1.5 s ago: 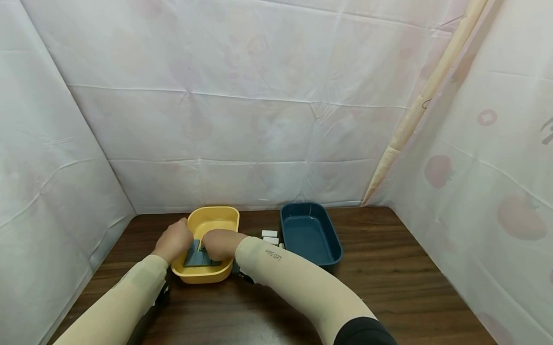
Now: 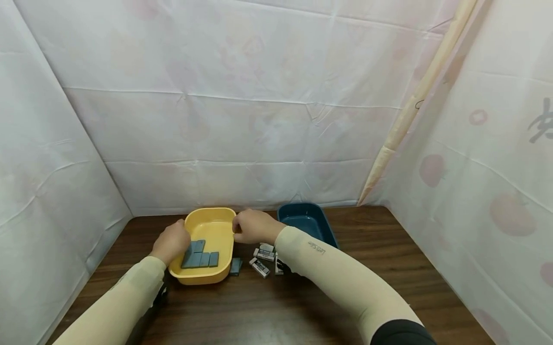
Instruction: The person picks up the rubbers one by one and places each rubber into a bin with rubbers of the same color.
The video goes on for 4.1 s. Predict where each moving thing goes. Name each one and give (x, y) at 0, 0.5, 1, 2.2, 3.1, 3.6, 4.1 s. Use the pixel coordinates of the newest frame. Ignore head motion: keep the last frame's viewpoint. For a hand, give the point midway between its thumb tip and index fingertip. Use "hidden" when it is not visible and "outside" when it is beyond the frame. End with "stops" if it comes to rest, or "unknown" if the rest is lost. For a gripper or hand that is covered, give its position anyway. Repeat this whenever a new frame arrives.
gray rubber: (236, 265) (236, 265) (235, 265) (237, 262) (224, 234) (210, 240) (206, 246)
right hand: (233, 239) (234, 261) (229, 269) (233, 269) (219, 239) (207, 248) (206, 249)

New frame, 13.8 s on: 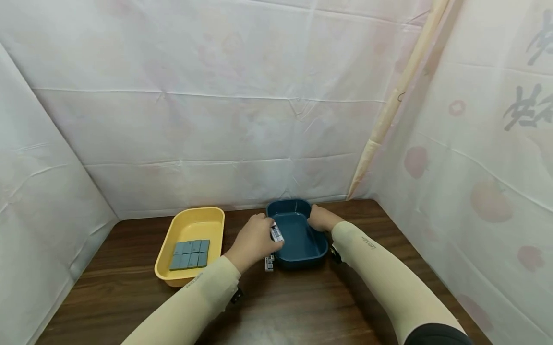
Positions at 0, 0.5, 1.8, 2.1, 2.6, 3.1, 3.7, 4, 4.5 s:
white rubber with printed sleeve: (276, 233) (307, 243) (312, 246) stops
left hand: (277, 236) (306, 251) (296, 235) (273, 227) (258, 231) (256, 247) (252, 256) (249, 260) (256, 234)

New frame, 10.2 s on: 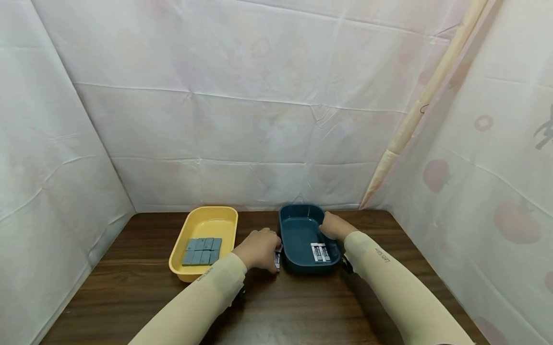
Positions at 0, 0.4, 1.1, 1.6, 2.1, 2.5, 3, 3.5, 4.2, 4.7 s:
white rubber with printed sleeve: (277, 260) (274, 236) (304, 240) (310, 251) (314, 252) (315, 253) (315, 254) (310, 254) stops
left hand: (275, 265) (273, 242) (305, 245) (306, 258) (317, 255) (317, 257) (317, 258) (286, 228) (272, 243) (272, 244)

